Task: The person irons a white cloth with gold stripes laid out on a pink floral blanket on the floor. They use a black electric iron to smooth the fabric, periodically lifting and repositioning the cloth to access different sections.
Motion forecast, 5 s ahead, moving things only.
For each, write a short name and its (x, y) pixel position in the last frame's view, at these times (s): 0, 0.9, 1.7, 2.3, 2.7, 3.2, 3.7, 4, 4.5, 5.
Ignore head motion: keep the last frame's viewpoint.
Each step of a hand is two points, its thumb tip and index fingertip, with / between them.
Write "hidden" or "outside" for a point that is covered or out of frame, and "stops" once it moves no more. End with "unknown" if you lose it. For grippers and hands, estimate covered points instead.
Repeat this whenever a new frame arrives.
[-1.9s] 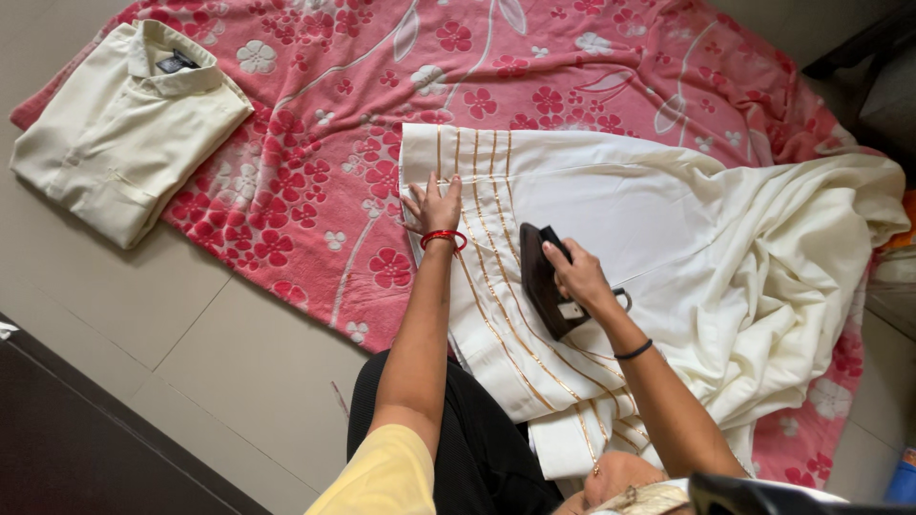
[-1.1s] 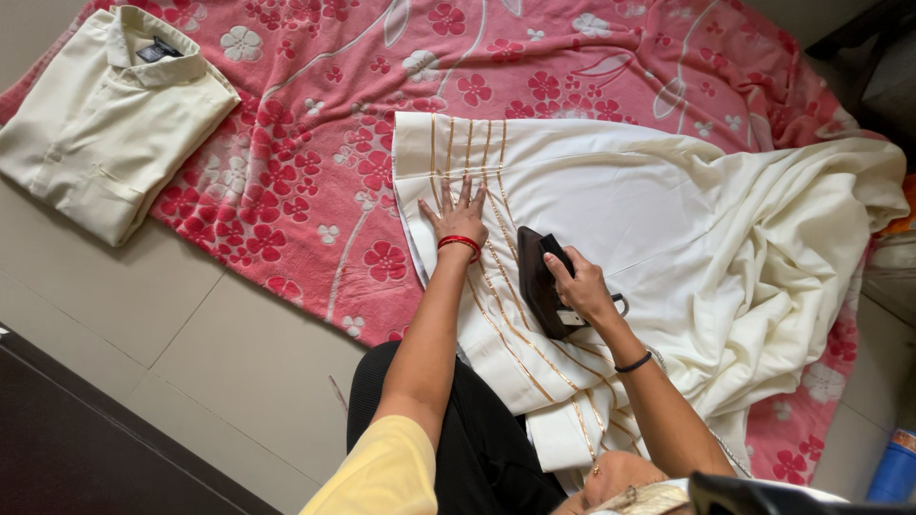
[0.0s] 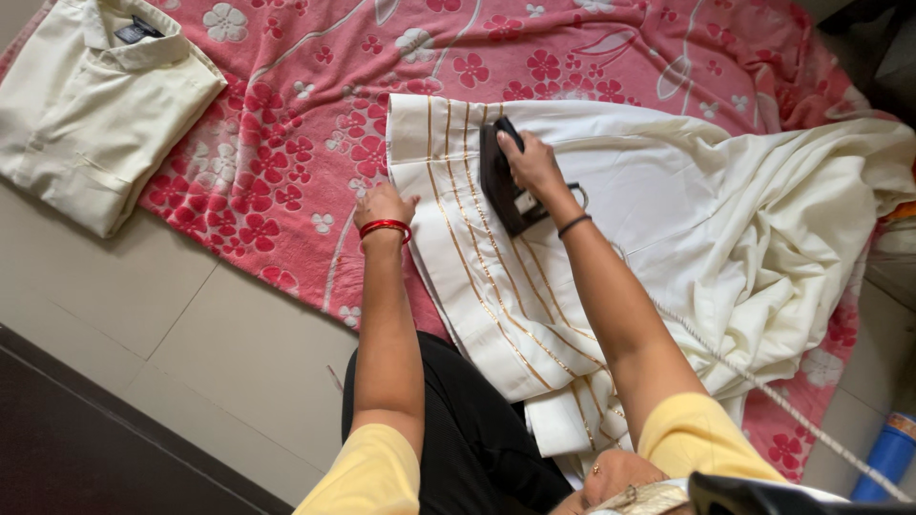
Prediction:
black electric iron: (510, 177) (516, 277) (471, 184) (476, 285) (449, 224) (424, 158) (445, 187) (450, 145) (459, 165) (489, 125)
white cloth with gold stripes: (658, 250) (658, 264) (650, 249) (658, 273) (642, 252) stops
left hand: (420, 198)/(393, 199) (404, 223)/(395, 217) (402, 222)/(401, 226) (405, 164)/(384, 150) (383, 141)/(361, 134) (386, 140)/(372, 130) (405, 141)/(390, 133) (422, 138)/(408, 130) (412, 139)/(403, 132) (407, 136)/(398, 129)
right hand: (501, 133)/(512, 154) (511, 238)/(516, 259) (460, 136)/(466, 158) (467, 246)/(473, 267) (436, 180)/(443, 200) (406, 106)/(414, 129) (432, 137)/(444, 150) (442, 94)/(457, 111) (450, 115)/(461, 137) (491, 70)/(496, 96)

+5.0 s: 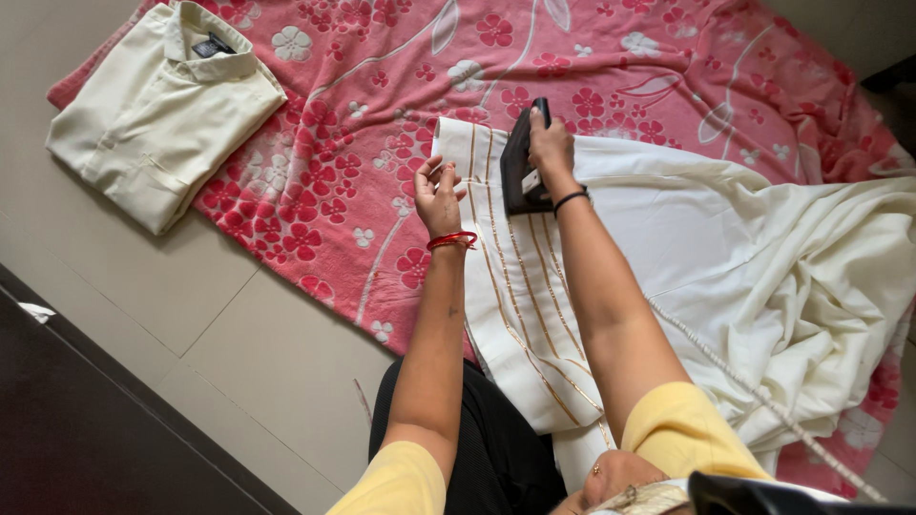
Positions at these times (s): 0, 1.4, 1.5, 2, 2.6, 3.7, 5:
black electric iron: (527, 160) (557, 294) (553, 275) (534, 190) (671, 200) (533, 203) (914, 457)
left hand: (448, 166)/(440, 159) (464, 170)/(461, 165) (461, 168)/(459, 162) (507, 200)/(493, 177) (523, 235)/(506, 207) (434, 161)/(427, 149) (529, 200)/(538, 185)
right hand: (534, 108)/(536, 132) (556, 253)/(560, 275) (551, 232)/(554, 253) (533, 142)/(540, 162) (699, 149)/(688, 178) (528, 152)/(530, 180) outside

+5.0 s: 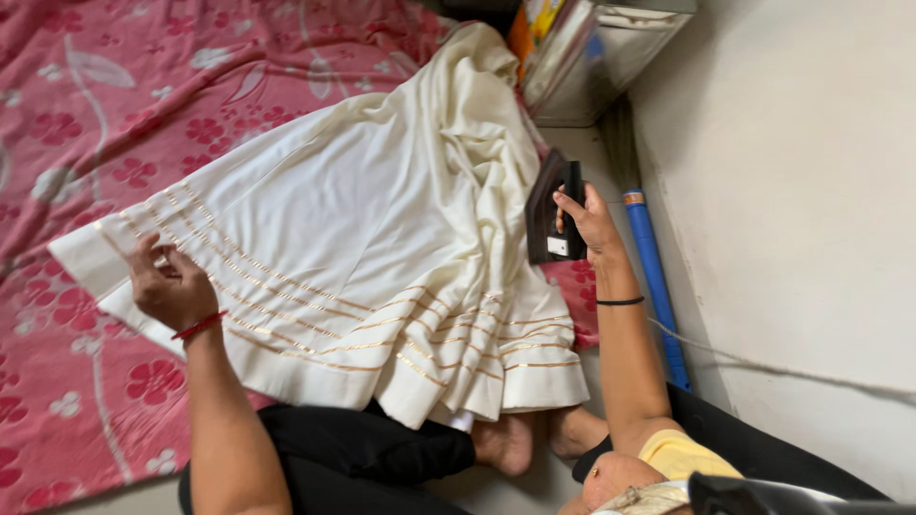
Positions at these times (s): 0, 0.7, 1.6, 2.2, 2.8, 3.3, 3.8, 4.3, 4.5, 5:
black electric iron: (555, 210) (598, 202) (601, 221) stops
white cloth with gold stripes: (379, 250) (379, 250) (396, 222) (377, 242) (389, 247) (397, 257) (367, 309) (374, 312) (388, 311) (393, 305)
left hand: (166, 253)/(156, 236) (341, 255)/(335, 231) (369, 249)/(366, 233) (375, 240)/(352, 239) (427, 289)/(441, 273) (423, 259)/(433, 258) (304, 253)/(305, 256) (368, 318)/(334, 314) (368, 327)/(336, 312) (365, 294)/(359, 289)
right hand: (555, 197)/(562, 192) (585, 225)/(597, 219) (481, 214)/(525, 209) (416, 324)/(403, 299) (477, 192)/(460, 201) (493, 195)/(484, 183) (463, 419)/(440, 379) (493, 357)/(482, 322) (507, 315)/(505, 287) (540, 294)/(519, 284)

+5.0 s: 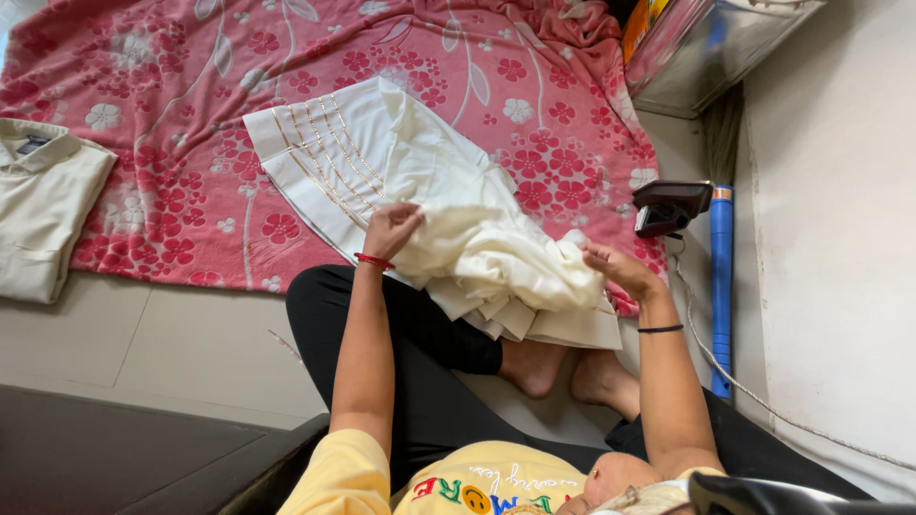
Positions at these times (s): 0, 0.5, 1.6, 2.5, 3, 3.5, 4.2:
white cloth with gold stripes: (444, 222) (443, 224) (458, 225) (452, 219) (517, 227) (611, 286) (608, 232)
left hand: (424, 209)/(421, 210) (447, 249)/(431, 233) (426, 260)/(429, 204) (544, 260)/(516, 197) (469, 221)/(481, 175) (522, 250)/(461, 216) (519, 163)/(512, 133)
right hand: (582, 255)/(566, 249) (560, 250)/(566, 235) (641, 259)/(647, 225) (566, 219)/(583, 203) (653, 239)/(719, 218) (782, 274)/(856, 239) (853, 251)/(892, 175)

